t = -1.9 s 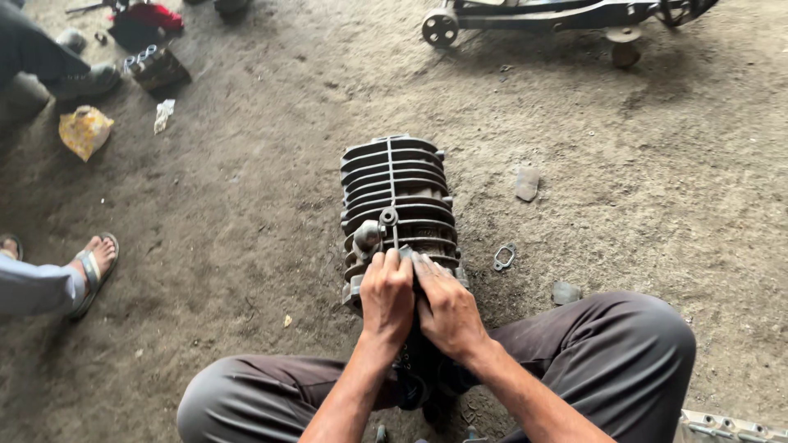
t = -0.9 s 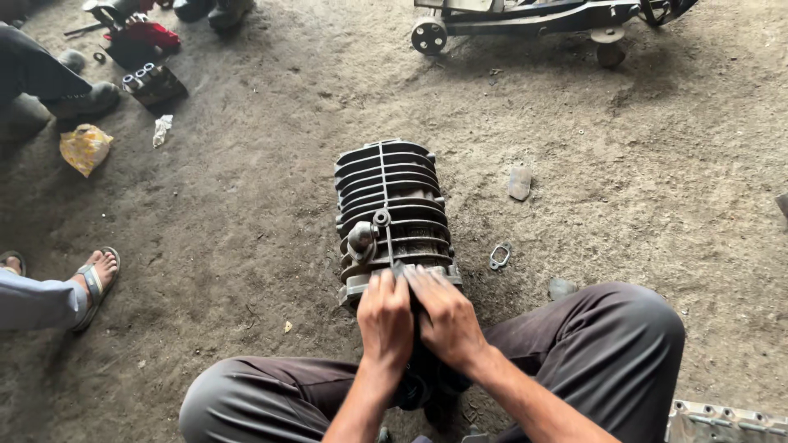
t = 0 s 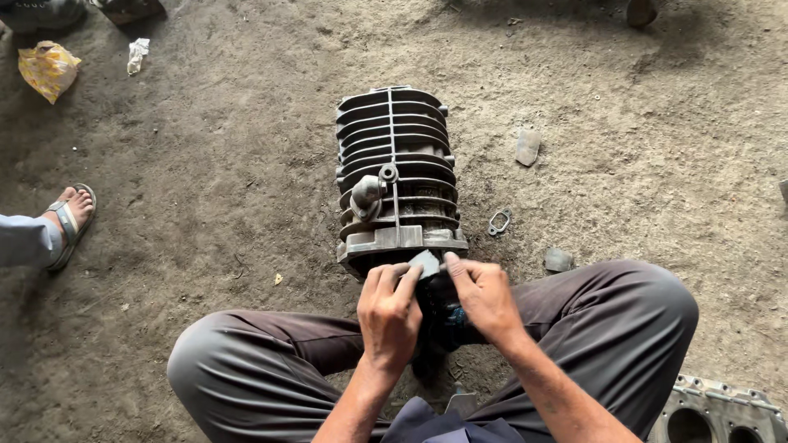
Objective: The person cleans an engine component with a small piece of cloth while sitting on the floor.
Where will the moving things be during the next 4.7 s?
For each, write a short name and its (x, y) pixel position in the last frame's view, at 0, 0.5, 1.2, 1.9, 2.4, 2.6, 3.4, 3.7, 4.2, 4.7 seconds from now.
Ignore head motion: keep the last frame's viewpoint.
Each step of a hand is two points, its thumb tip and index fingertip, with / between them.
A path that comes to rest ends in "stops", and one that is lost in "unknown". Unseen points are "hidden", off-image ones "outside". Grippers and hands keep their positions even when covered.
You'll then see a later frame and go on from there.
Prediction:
ribbed metal engine housing: (396, 176) (396, 176) (409, 162) (420, 165) (407, 167) (405, 167) (390, 167) (406, 178) (411, 179) (407, 188)
small grey cleaning cloth: (426, 263) (485, 228) (465, 224) (459, 232) (451, 225) (423, 233) (429, 226) (460, 230) (458, 233) (428, 237)
left hand: (407, 288)/(415, 263) (400, 240)/(393, 211) (380, 174)/(370, 165) (371, 176)/(359, 169) (362, 175)/(349, 170) (366, 176)/(353, 169) (367, 183)/(354, 167) (405, 192)/(390, 168) (400, 171)/(399, 173) (397, 168)/(402, 151)
right hand: (450, 259)/(442, 272) (487, 230)/(486, 222) (466, 235)/(461, 220) (459, 247)/(457, 227) (458, 246)/(454, 225) (439, 248)/(420, 227) (432, 241)/(425, 222) (459, 239)/(456, 220) (463, 250)/(449, 229) (440, 255)/(422, 231)

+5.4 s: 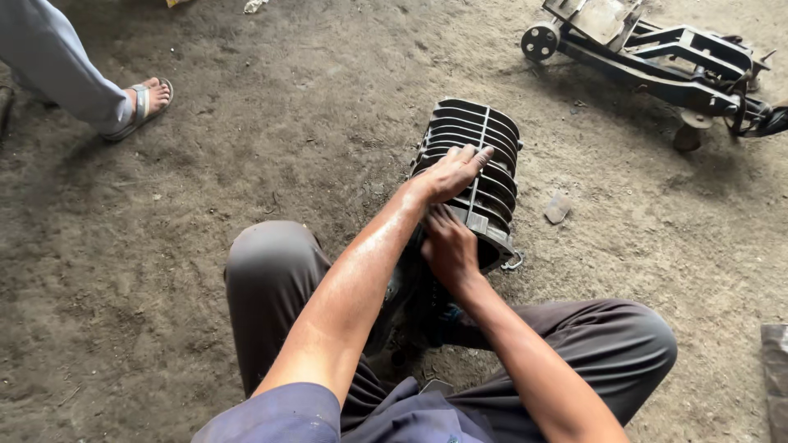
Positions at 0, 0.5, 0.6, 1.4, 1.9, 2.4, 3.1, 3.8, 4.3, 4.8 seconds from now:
ribbed metal engine housing: (465, 181) (470, 183) (475, 187) (478, 187) (477, 189) (472, 172) (478, 161) (484, 162) (483, 166) (474, 166)
small grey cleaning cloth: (457, 220) (440, 218) hidden hidden hidden (439, 222) (427, 211) hidden hidden (512, 206)
left hand: (483, 153)/(474, 162) (491, 159)/(478, 154) (498, 161)/(480, 150) (498, 163)/(474, 133) (497, 174)/(477, 141) (489, 157)/(480, 148) (487, 154)/(497, 151) (482, 138)/(487, 152) (483, 135)/(480, 140) (477, 144)/(476, 150)
right hand: (433, 233)/(424, 213) (448, 238)/(436, 213) (442, 234)/(432, 209) (447, 224)/(436, 205) (450, 242)/(440, 217) (449, 241)/(438, 216) (438, 237)/(430, 213) (449, 223)/(441, 205) (449, 224)/(441, 205) (515, 214)/(511, 197)

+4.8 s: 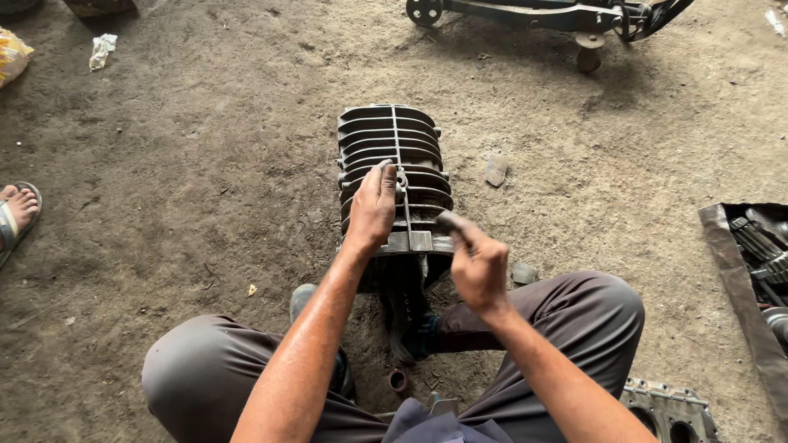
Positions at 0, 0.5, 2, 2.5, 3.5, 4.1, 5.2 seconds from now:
ribbed metal engine housing: (395, 188) (393, 183) (398, 195) (409, 191) (417, 196) (398, 216) (407, 202)
small grey cleaning cloth: (448, 223) (415, 224) (424, 231) (431, 226) (447, 213) (431, 270) (452, 263)
left hand: (390, 168)/(392, 167) (394, 174)/(385, 196) (397, 171)/(392, 179) (376, 171)/(378, 178) (374, 177)/(371, 189) (387, 189)/(379, 203) (394, 188)/(381, 204)
right hand: (454, 230)/(445, 213) (435, 246)/(409, 221) (430, 260)/(423, 238) (438, 245)/(426, 247) (445, 234)/(444, 210) (417, 262)/(412, 243) (469, 290)/(458, 261)

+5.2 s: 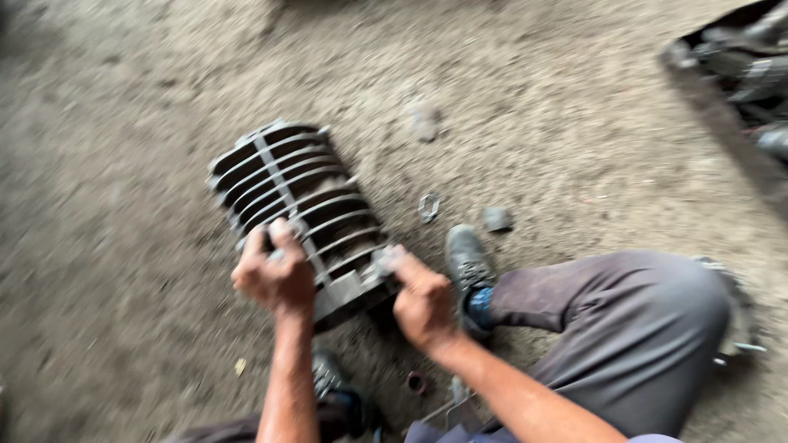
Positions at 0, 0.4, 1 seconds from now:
small grey cleaning cloth: (383, 262) (392, 255) (370, 283)
left hand: (276, 221)/(278, 239) (276, 217)/(274, 222) (294, 216)/(294, 228)
right hand: (413, 281)/(389, 256) (416, 275)/(390, 254) (392, 311)/(359, 293)

